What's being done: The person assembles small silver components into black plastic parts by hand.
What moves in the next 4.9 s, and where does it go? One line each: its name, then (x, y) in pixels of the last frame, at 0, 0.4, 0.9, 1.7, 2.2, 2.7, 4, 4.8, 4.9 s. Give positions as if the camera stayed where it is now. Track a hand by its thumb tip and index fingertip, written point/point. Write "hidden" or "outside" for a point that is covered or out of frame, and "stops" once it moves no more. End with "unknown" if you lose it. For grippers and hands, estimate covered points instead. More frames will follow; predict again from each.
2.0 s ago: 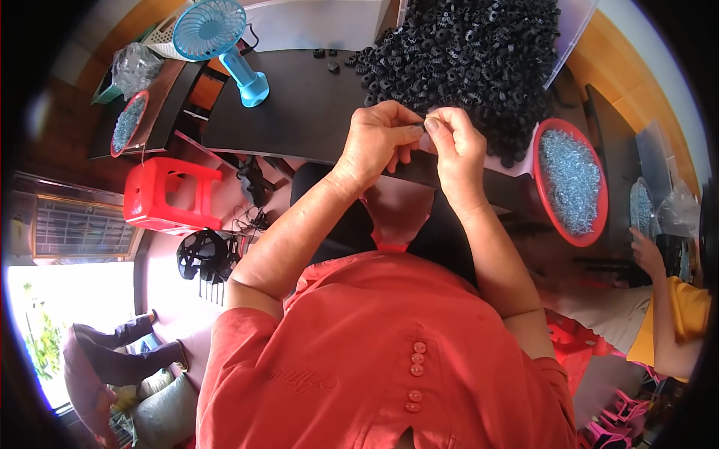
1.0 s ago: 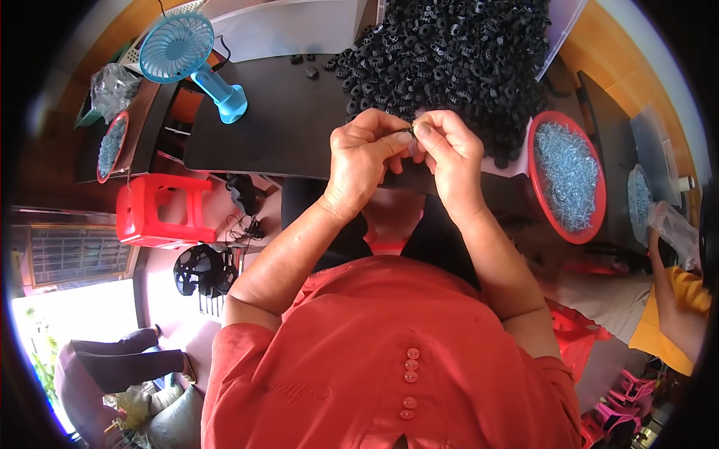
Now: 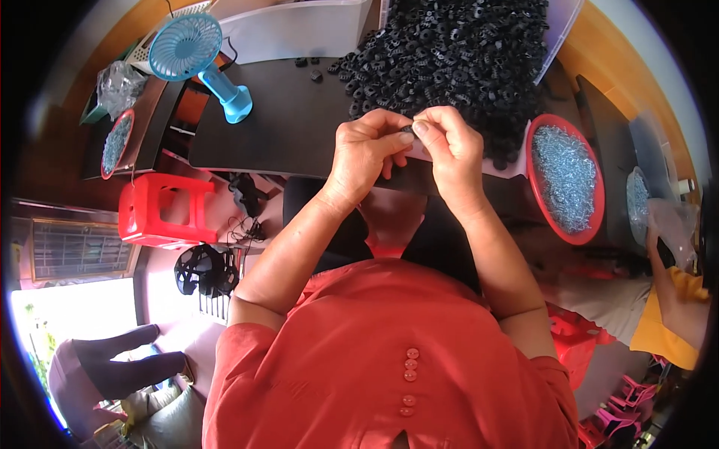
right hand: (419, 124)/(422, 121) (417, 126)/(421, 122) (419, 123)/(423, 122) (428, 124)/(428, 123) (433, 134)/(429, 131) (428, 137)/(428, 135) (428, 139)/(432, 139) stops

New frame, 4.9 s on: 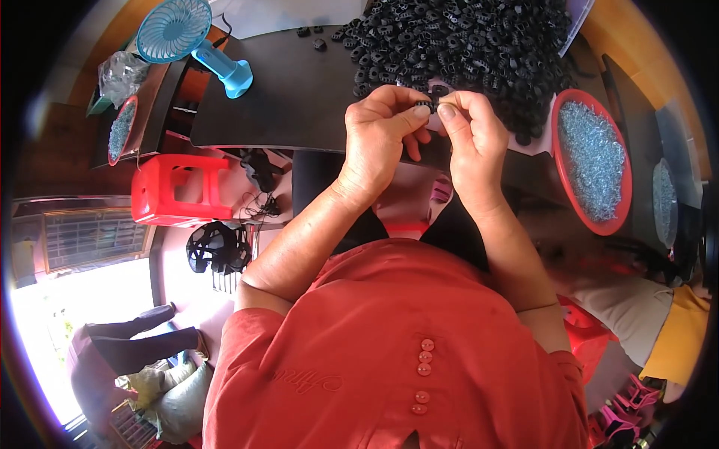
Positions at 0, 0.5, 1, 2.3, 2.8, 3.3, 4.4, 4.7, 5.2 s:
right hand: (442, 108)/(448, 108) (439, 106)/(443, 106) (438, 106)/(444, 106) (437, 104)/(435, 107) stops

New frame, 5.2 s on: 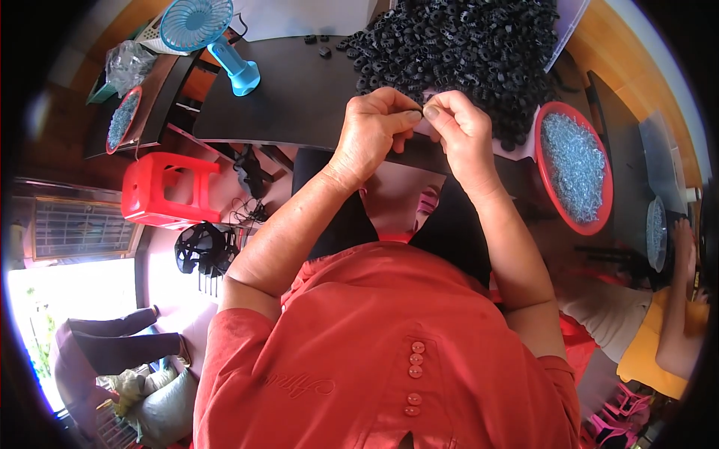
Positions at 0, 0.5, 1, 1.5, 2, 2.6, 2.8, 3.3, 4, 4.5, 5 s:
small black plastic clip part: (419, 111) (419, 111) (409, 112) (394, 101) (384, 97) (382, 94) (383, 94) (383, 99) (382, 100) (387, 103) (378, 87)
small silver metal spring: hidden (426, 102) (437, 102) (416, 99) hidden hidden hidden hidden (402, 98) (411, 106) (420, 114)
left hand: (417, 113)/(416, 113) (411, 111)/(415, 109) (405, 111)/(412, 106) (386, 103)/(397, 96) (371, 94)/(381, 90) (365, 93)/(374, 87) (366, 92)/(377, 87) (369, 98)/(378, 93) (374, 99)/(384, 95) (384, 104)/(392, 97) (368, 87)/(371, 84)
right hand: (427, 110)/(431, 113) (430, 101)/(426, 108) (445, 102)/(438, 105) (420, 102)/(417, 103) (401, 111)/(408, 113) (393, 112)/(405, 115) (395, 111)/(405, 114) (396, 112)/(404, 114) (398, 112)/(408, 113) (401, 117)/(408, 115) (425, 114)/(426, 116)

